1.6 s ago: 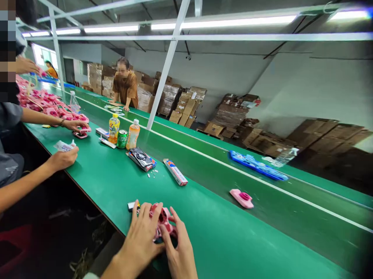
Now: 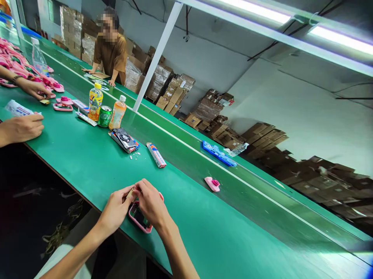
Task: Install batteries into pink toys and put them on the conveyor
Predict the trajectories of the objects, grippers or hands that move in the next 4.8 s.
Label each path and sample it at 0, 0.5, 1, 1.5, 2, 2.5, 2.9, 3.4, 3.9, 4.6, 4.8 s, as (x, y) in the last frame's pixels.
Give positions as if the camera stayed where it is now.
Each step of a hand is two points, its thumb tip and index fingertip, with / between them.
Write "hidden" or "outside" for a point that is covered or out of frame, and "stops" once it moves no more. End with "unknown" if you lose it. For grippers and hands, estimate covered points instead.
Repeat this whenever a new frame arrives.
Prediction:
pink toy camera: (142, 216) (142, 216) (142, 216) (142, 216) (145, 206) (146, 207) (147, 207) (145, 218) (147, 219) (152, 195) (152, 186)
small silver battery with yellow tape: hidden (133, 186) (139, 204) (138, 206) (140, 211) (139, 214) (139, 215) (139, 224) (142, 229) hidden hidden
left hand: (140, 191)/(142, 185) (137, 189)/(137, 181) (146, 207)/(149, 196) (144, 212)/(149, 188) (137, 204)/(140, 206) (135, 207)/(138, 210) (137, 212)/(140, 212) (134, 228)/(140, 221) (134, 230)/(143, 224) (138, 184)/(144, 169) (142, 181)/(147, 170)
right hand: (136, 191)/(133, 195) (167, 256)/(158, 250) unknown

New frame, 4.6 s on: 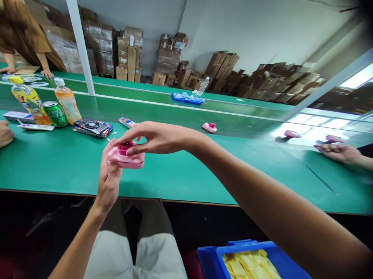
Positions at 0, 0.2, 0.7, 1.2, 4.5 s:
pink toy camera: (126, 157) (124, 149) (131, 159) (134, 161) (203, 117)
left hand: (111, 156)/(115, 141) (110, 150)/(115, 140) (120, 156)/(122, 151) (127, 162)/(125, 155) (143, 138)/(144, 132)
right hand: (125, 152)/(113, 151) (127, 139)/(127, 146) (137, 163)/(131, 161) (142, 165)/(144, 160) (149, 144)/(146, 133)

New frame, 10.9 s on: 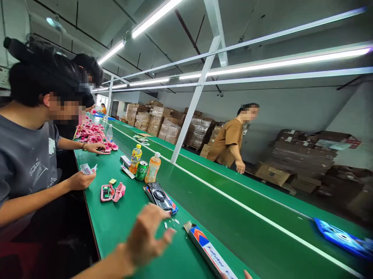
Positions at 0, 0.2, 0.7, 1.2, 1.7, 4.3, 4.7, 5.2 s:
pink toy camera: (112, 192) (112, 192) (147, 256) outside outside outside outside outside
small silver battery with yellow tape: (112, 181) (116, 192) (126, 227) outside outside outside outside outside
left hand: (168, 225)/(167, 215) (120, 209)/(123, 185) (149, 269)/(150, 228) outside/(156, 268) outside outside outside outside

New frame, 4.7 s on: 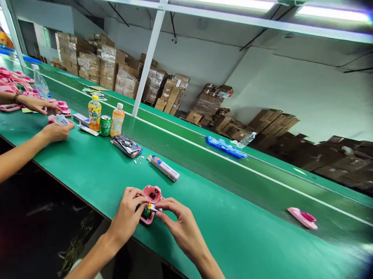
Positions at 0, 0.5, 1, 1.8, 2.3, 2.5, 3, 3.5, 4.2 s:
pink toy camera: (150, 204) (148, 211) (147, 210) (149, 210) (150, 209) (151, 212) stops
small silver battery with yellow tape: (153, 208) (148, 216) (146, 218) (149, 219) (150, 217) (152, 220) (152, 219) (151, 218) (153, 222)
left hand: (146, 203)/(153, 203) (142, 207)/(147, 211) (142, 206)/(146, 212) (141, 211)/(144, 217) (146, 224)/(149, 214) (145, 225)/(152, 213) (147, 227)/(149, 212) (146, 227)/(150, 213) (144, 229)/(150, 217)
right hand: (155, 210)/(152, 207) (152, 223)/(145, 216) (151, 224)/(140, 219) (152, 206)/(149, 211) (153, 204)/(151, 210) (156, 202)/(155, 207) (159, 216)/(156, 219) (150, 213)/(159, 217) (139, 202)/(152, 197)

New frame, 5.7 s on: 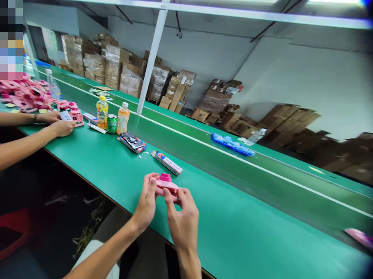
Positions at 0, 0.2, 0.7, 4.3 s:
pink toy camera: (166, 187) (167, 187) (162, 185) (236, 172)
long white, blue and orange glue box: (167, 163) (167, 163) (167, 163) (175, 164)
left hand: (154, 176)/(158, 175) (153, 176)/(158, 177) (155, 176)/(154, 178) (160, 192)/(161, 187)
right hand: (165, 189)/(165, 190) (167, 189)/(171, 187) (165, 189)/(163, 189) (185, 174)/(184, 168)

